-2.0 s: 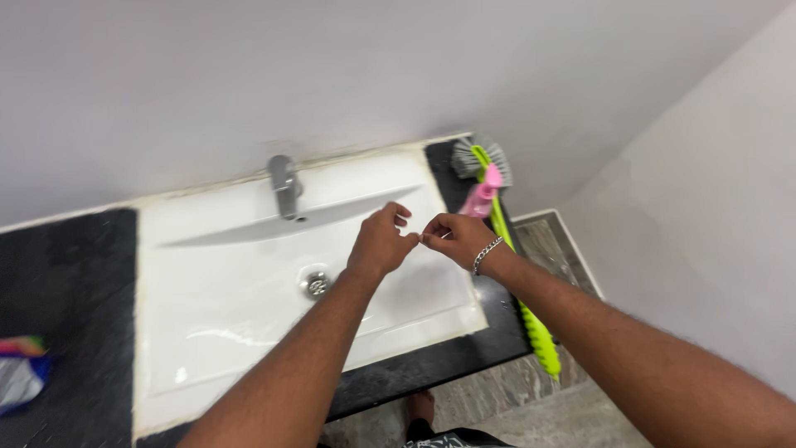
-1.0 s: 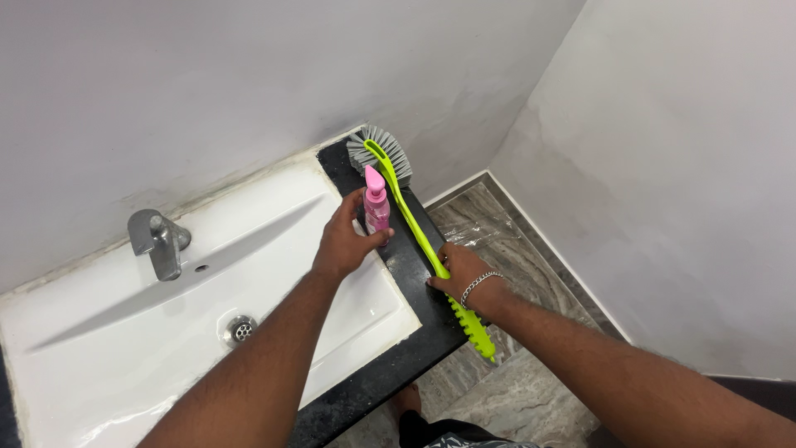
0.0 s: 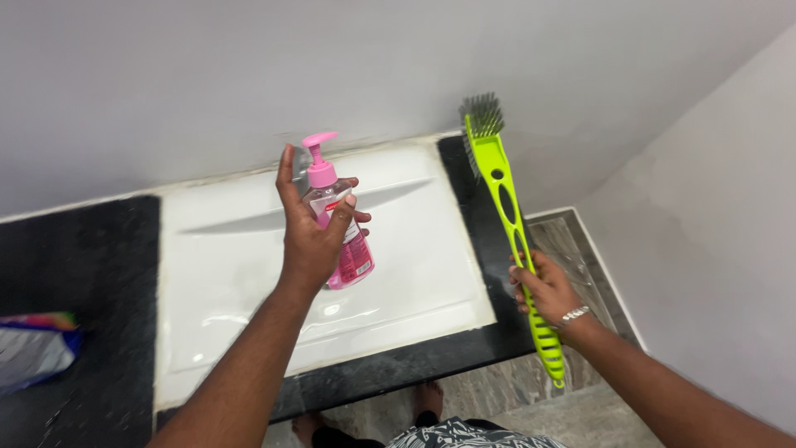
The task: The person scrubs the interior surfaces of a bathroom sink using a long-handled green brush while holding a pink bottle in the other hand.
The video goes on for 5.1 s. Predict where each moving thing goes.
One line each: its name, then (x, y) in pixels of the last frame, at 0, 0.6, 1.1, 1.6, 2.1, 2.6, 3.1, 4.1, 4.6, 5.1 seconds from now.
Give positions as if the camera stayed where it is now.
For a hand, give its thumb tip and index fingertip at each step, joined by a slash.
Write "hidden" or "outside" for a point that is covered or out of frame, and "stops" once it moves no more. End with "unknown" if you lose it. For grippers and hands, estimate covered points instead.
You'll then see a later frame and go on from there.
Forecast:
long-handled green brush: (516, 230) (389, 290) (394, 262) (352, 265) (324, 277) (312, 305) (268, 317) (285, 319) (315, 331) (287, 347)
pink pump bottle: (337, 221) (119, 330) (98, 338) (66, 340) (52, 345) (55, 348) (36, 353) outside outside outside
left hand: (348, 198)/(291, 148) (220, 272)/(141, 213) (208, 289)/(157, 218) (170, 293)/(137, 235) (147, 297)/(105, 235) (146, 296)/(89, 271) (116, 300)/(84, 290) (91, 296)/(74, 275) (88, 298)/(66, 273) (98, 300)/(76, 278)
right hand: (510, 267)/(508, 261) (440, 332)/(426, 311) (446, 326)/(456, 295) (436, 348)/(443, 324) (416, 346)/(420, 330) (404, 341)/(410, 335) (353, 339)/(359, 321) (374, 332)/(373, 308) (398, 336)/(396, 313) (375, 341)/(370, 322)

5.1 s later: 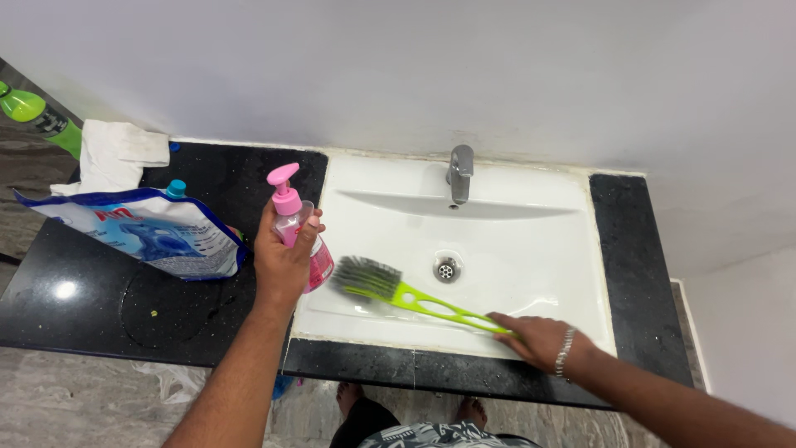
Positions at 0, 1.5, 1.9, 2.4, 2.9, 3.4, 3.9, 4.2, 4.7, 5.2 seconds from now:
long-handled green brush: (445, 311) (513, 304) (427, 307) (488, 311) (476, 280) (482, 312) (496, 307) (505, 273) (517, 267) (520, 273)
pink pump bottle: (300, 234) (290, 241) (299, 250) (299, 247) (300, 251) (305, 251) (311, 252) (319, 252) stops
left hand: (315, 219)/(297, 196) (306, 225)/(284, 202) (313, 232)/(291, 205) (316, 229)/(292, 203) (315, 235)/(293, 208) (321, 235)/(299, 207) (328, 235)/(307, 209) (336, 237)/(315, 209) stops
right hand: (494, 336)/(487, 317) (567, 315)/(554, 297) (474, 321)/(464, 304) (538, 325)/(525, 308) (521, 306)/(517, 288) (530, 331)/(520, 308) (542, 327)/(533, 303) (545, 301)/(545, 281) (556, 291)/(555, 272) (564, 296)/(562, 276)

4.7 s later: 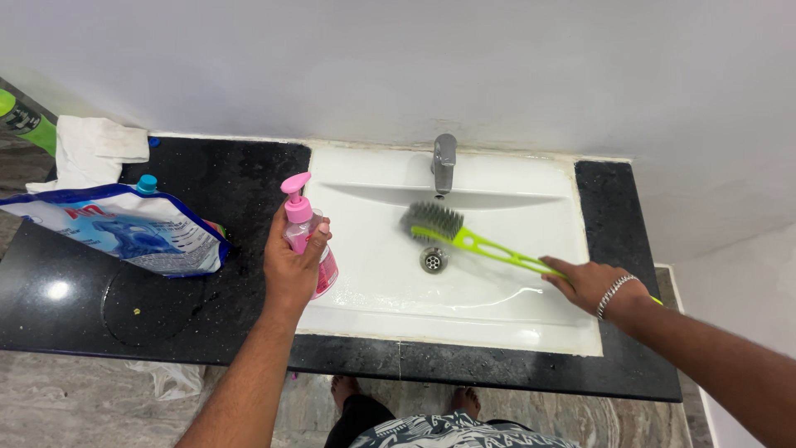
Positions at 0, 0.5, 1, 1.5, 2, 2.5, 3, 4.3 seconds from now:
long-handled green brush: (507, 255) (511, 261) (502, 252) (482, 250) (466, 253) (438, 247) (440, 239) (442, 249)
pink pump bottle: (308, 241) (309, 243) (305, 247) (301, 250) (296, 250) (285, 248) (282, 232) (273, 210)
left hand: (326, 226)/(304, 199) (326, 227)/(305, 200) (322, 232)/(300, 206) (316, 235)/(296, 208) (313, 235)/(294, 210) (300, 233)/(278, 208) (299, 217)/(280, 192) (291, 201)/(279, 171)
right hand: (547, 277)/(546, 259) (554, 282)/(553, 263) (543, 277)/(545, 260) (520, 276)/(522, 259) (507, 281)/(508, 259) (478, 272)/(479, 253) (476, 263)/(479, 245) (480, 281)/(488, 271)

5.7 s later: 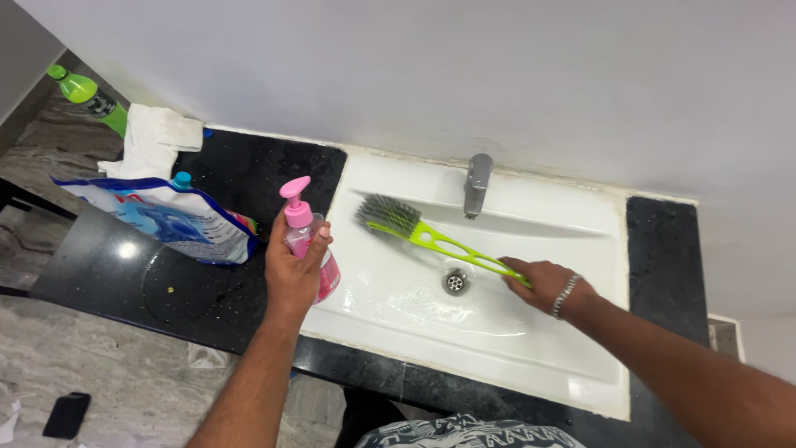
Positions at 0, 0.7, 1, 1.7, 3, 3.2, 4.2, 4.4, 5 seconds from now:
long-handled green brush: (463, 254) (438, 242) (453, 246) (428, 241) (456, 301) (440, 270) (426, 303) (434, 262) (439, 260)
pink pump bottle: (310, 245) (298, 229) (295, 224) (306, 229) (297, 231) (300, 231) (295, 240) (299, 241) (297, 250)
left hand: (326, 230)/(306, 202) (315, 215)/(299, 189) (311, 212)/(296, 186) (322, 217)/(306, 190) (312, 218)/(295, 193) (315, 219)/(299, 194) (309, 226)/(294, 201) (314, 228)/(297, 203) (311, 237)/(292, 210)
right hand: (504, 279)/(502, 260) (475, 269)/(475, 253) (492, 274)/(492, 258) (463, 269)/(464, 252) (498, 313)/(488, 291) (486, 293)/(484, 272) (471, 319)/(464, 296) (474, 289)/(474, 268) (480, 286)/(480, 265)

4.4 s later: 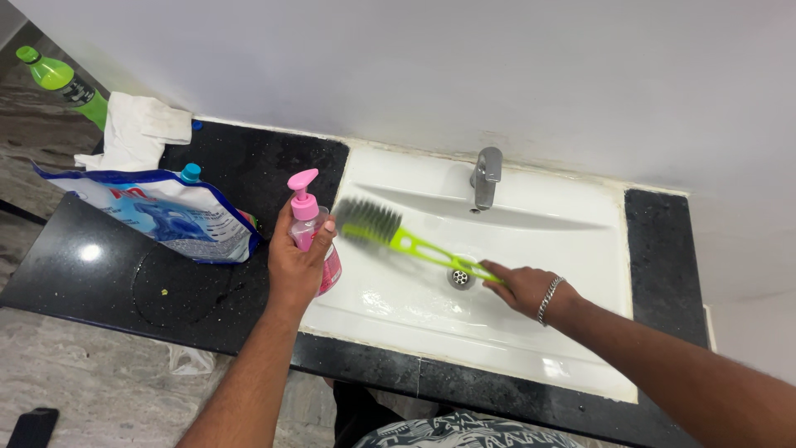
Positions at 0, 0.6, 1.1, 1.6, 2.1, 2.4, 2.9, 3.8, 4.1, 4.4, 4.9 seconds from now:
long-handled green brush: (444, 258) (451, 256) (438, 290) (440, 302) (446, 262) (446, 310) (459, 306) (528, 310) (448, 304) (487, 310) (457, 306)
pink pump bottle: (313, 238) (313, 248) (313, 263) (312, 234) (312, 215) (309, 209) (313, 214) (314, 220) (331, 224) (332, 222) (344, 222)
left hand: (332, 224)/(310, 197) (330, 234)/(307, 204) (333, 248)/(307, 219) (331, 223)/(312, 192) (331, 204)/(315, 173) (328, 198)/(312, 169) (331, 203)/(315, 175) (333, 206)/(314, 178) (350, 211)/(331, 182) (353, 210)/(336, 179) (363, 212)/(348, 181)
right hand: (486, 285)/(484, 263) (494, 282)/(490, 261) (486, 306)/(476, 286) (483, 324)/(480, 306) (482, 293)/(485, 281) (486, 329)/(483, 309) (499, 322)/(494, 305) (573, 311)/(565, 304) (491, 313)/(484, 303) (534, 317)/(526, 306) (499, 316)/(491, 302)

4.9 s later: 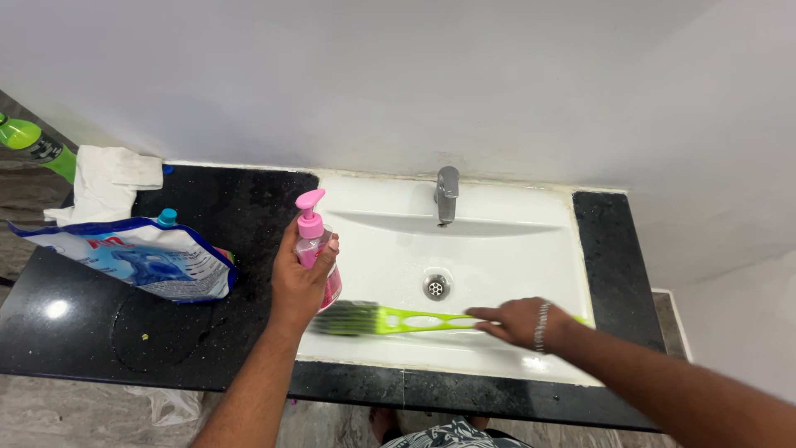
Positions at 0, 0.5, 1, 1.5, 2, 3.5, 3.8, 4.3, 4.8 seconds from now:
long-handled green brush: (438, 321) (477, 321) (454, 316) (474, 313) (479, 314) (512, 283) (431, 274) (505, 259) (461, 256)
pink pump bottle: (317, 255) (321, 252) (329, 245) (342, 245) (345, 251) (330, 261) (334, 262) (331, 262) (348, 257)
left hand: (335, 243)/(317, 215) (339, 239)/(321, 212) (348, 233)/(330, 207) (360, 233)/(343, 206) (365, 240)/(348, 211) (349, 251)/(333, 221) (354, 254)/(339, 225) (353, 252)/(336, 223) (370, 248)/(354, 219)
right hand: (479, 326)/(470, 313) (514, 324)/(505, 312) (493, 327)/(486, 309) (512, 331)/(510, 314) (517, 335)/(517, 320) (551, 304)/(550, 289) (473, 301)/(467, 277) (543, 274)/(535, 254) (496, 269)/(490, 252)

